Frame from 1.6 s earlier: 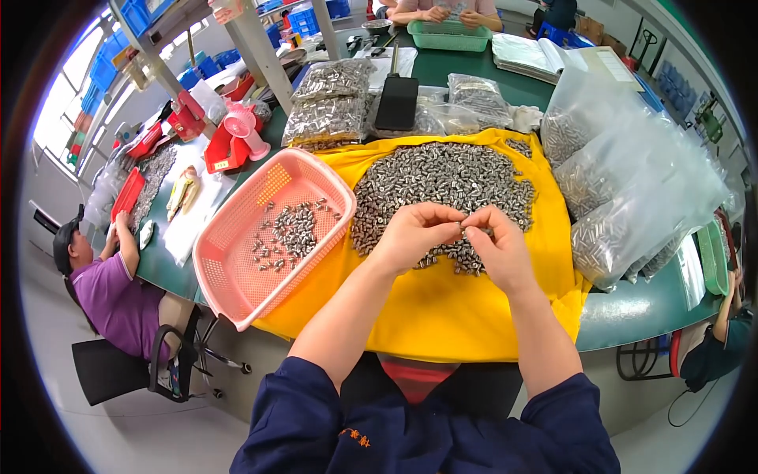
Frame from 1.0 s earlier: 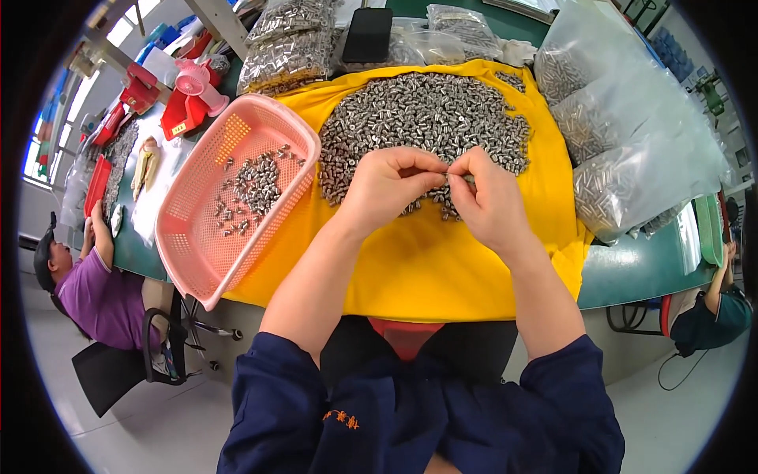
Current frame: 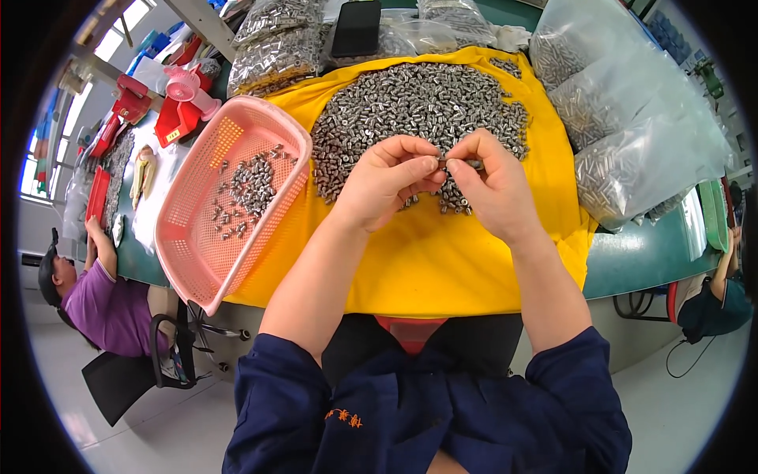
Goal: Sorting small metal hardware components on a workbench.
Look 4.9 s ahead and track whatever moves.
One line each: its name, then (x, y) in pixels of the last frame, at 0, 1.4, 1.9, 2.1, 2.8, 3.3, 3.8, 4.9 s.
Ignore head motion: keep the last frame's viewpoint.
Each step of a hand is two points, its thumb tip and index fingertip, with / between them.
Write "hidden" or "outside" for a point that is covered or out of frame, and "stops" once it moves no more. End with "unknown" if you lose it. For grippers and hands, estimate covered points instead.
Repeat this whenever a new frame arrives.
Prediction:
thin metal pin gauge tool: (459, 164) (476, 153) (456, 165) (454, 170) (445, 174) (452, 169) (446, 174) (468, 157)
left hand: (426, 160)/(430, 148) (377, 212)/(379, 204) (419, 166)/(425, 155) (421, 167)/(429, 155) (425, 178)/(431, 168) (410, 163)/(416, 153) (420, 172)/(426, 163) (392, 214)/(389, 206)
right hand: (454, 164)/(456, 159) (461, 153)/(462, 151) (452, 167)/(451, 163) (451, 170)/(451, 166) (442, 177)/(446, 173) (447, 171)/(447, 165) (447, 175)/(445, 172) (456, 157)/(457, 153)

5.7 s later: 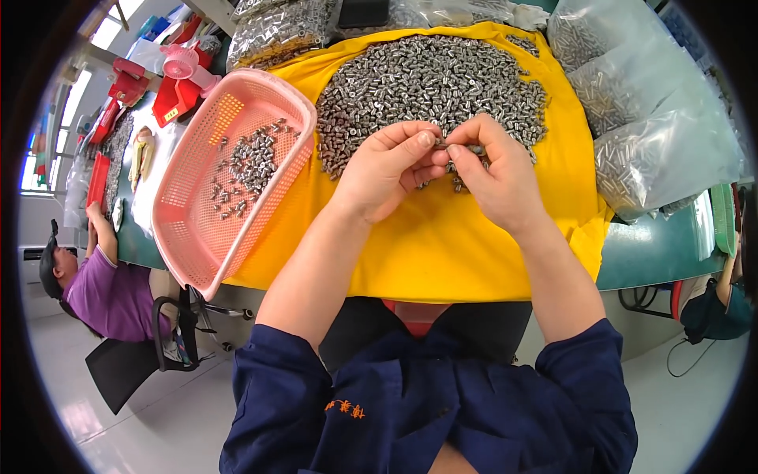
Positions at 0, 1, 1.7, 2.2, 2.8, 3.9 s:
thin metal pin gauge tool: (462, 148) (466, 145) (467, 145) (461, 147) (460, 150) (482, 132)
small metal sleeves: (438, 141) (424, 134) (442, 146) (430, 135) (443, 146) hidden
left hand: (421, 135)/(435, 128) (413, 129)/(418, 129) (429, 145)/(439, 137) (419, 134)/(425, 131) (431, 143)/(436, 135) (382, 177)/(377, 169)
right hand: (457, 149)/(457, 144) (459, 147)/(459, 141) (462, 148)/(456, 140) (457, 150)/(454, 142) (460, 152)/(459, 147) (469, 132)/(467, 129)

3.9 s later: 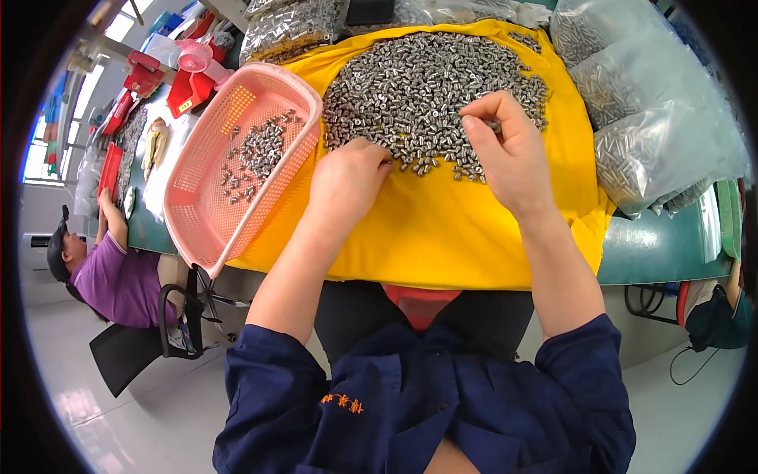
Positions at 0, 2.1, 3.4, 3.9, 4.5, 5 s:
thin metal pin gauge tool: (480, 121) (456, 142) (481, 123) (464, 139) (456, 146) (453, 144)
small metal sleeves: (386, 160) (436, 140) hidden hidden hidden hidden
small metal sleeves: hidden hidden (409, 165) (428, 144) (433, 144) (436, 140)
left hand: (387, 167)/(382, 158) (421, 139)/(431, 129) (409, 169)/(403, 161) (425, 150)/(423, 138) (424, 147)/(425, 135) (426, 144)/(430, 131)
right hand: (467, 121)/(465, 118) (454, 144)/(452, 140) (470, 122)/(470, 118) (457, 140)/(457, 135) (452, 147)/(453, 145) (450, 146)/(452, 142)

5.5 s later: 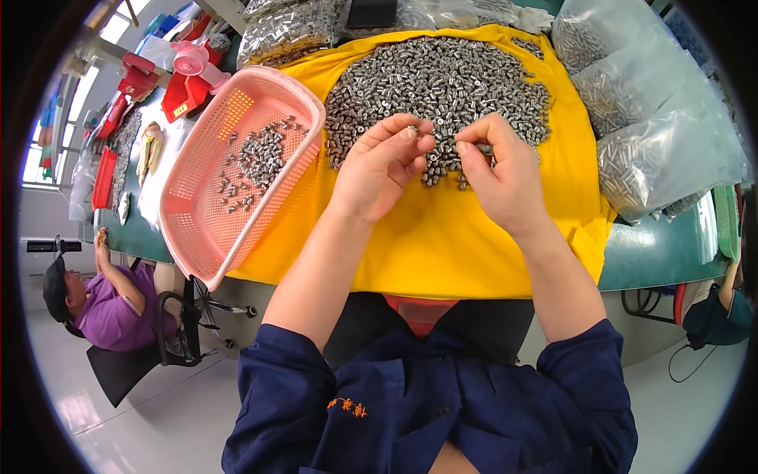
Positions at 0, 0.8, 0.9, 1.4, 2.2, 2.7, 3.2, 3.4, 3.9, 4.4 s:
thin metal pin gauge tool: (471, 146) (461, 157) (460, 158) (488, 132) (483, 139) (466, 152) (469, 148) (469, 147) (465, 150) (460, 155)
small metal sleeves: (416, 130) (441, 157) (442, 158) hidden hidden hidden hidden hidden hidden hidden
small metal sleeves: hidden hidden hidden hidden (423, 162) (440, 149) (432, 144) (434, 147) (433, 146) (441, 153)
left hand: (406, 130)/(411, 119) (432, 161)/(438, 147) (431, 162)/(437, 147) (273, 133)/(265, 113) (414, 169)/(416, 163) (423, 147)/(434, 139) (423, 143)/(429, 130) (421, 147)/(431, 136) (419, 144)/(428, 136) (429, 152)/(436, 141)
right hand: (465, 146)/(466, 139) (460, 161)/(460, 157) (457, 160)/(458, 156) (476, 132)/(477, 131) (471, 140)/(470, 134) (461, 153)/(458, 151) (465, 151)/(466, 145) (465, 150)/(465, 142) (462, 153)/(462, 147) (457, 156)/(461, 153)

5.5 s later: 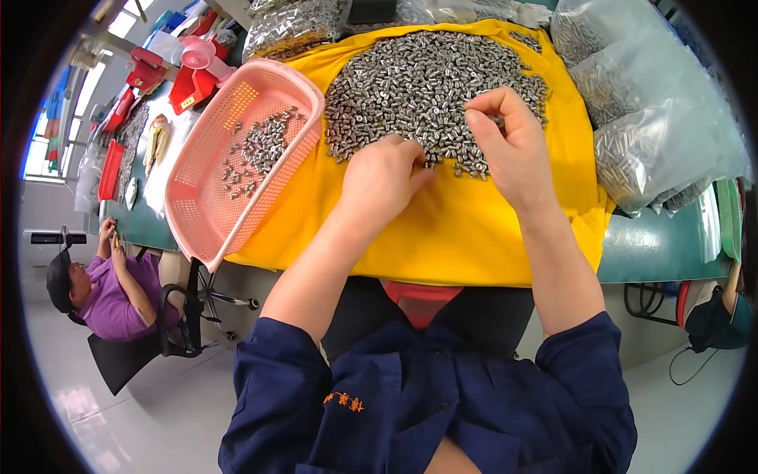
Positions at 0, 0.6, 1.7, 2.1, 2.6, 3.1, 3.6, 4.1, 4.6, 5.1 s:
thin metal pin gauge tool: (483, 115) (463, 136) (464, 135) (459, 139) (457, 139) (455, 136) (500, 141) (544, 158) (552, 150) (519, 130)
small metal sleeves: (428, 165) (435, 138) (427, 131) (437, 139) (440, 137) (438, 137) (481, 137) hidden hidden hidden
left hand: (425, 173)/(417, 165) (429, 141)/(434, 129) (419, 136)/(423, 124) (425, 140)/(430, 130) (430, 139)/(435, 130) (428, 140)/(430, 126) (469, 141)/(475, 127) outside outside (438, 171)/(430, 166)
right hand: (470, 114)/(470, 111) (460, 135)/(460, 130) (459, 138)/(459, 133) (456, 141)/(454, 137) (451, 141)/(456, 134) (449, 140)/(452, 132) (494, 142)/(499, 141) (535, 159)/(537, 155) (543, 148)/(545, 144) (505, 131)/(505, 123)

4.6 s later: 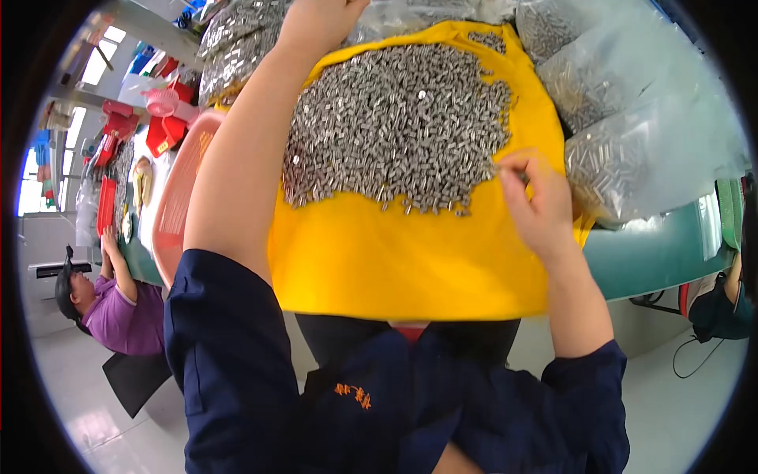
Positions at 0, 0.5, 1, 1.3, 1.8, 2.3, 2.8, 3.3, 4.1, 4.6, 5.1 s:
thin metal pin gauge tool: (513, 172) (458, 167) (430, 155) (422, 172) (410, 181) (423, 171) (418, 173) (414, 175) (442, 148) (437, 149) (421, 174)
small metal sleeves: hidden hidden (403, 191) (390, 171) (402, 177) (388, 163) (392, 170) (396, 172) hidden hidden hidden
small metal sleeves: hidden hidden hidden hidden hidden hidden hidden hidden hidden (381, 193) (395, 173)
left hand: outside (395, 202)/(388, 197) (396, 198)/(396, 191) (386, 180)/(387, 165) (393, 185)/(395, 173) (383, 167)/(394, 156) (379, 171)/(389, 158) (384, 174)/(389, 164) (376, 200)/(379, 193) (377, 197)/(377, 189) (390, 182)/(389, 166)
right hand: (502, 172)/(504, 166) (442, 171)/(443, 160) (419, 160)/(420, 155) (413, 174)/(414, 170) (408, 184)/(415, 183) (419, 176)/(421, 170) (412, 175)/(415, 169) (409, 180)/(414, 179) (427, 148)/(431, 147) (424, 152)/(427, 147) (412, 177)/(413, 173)

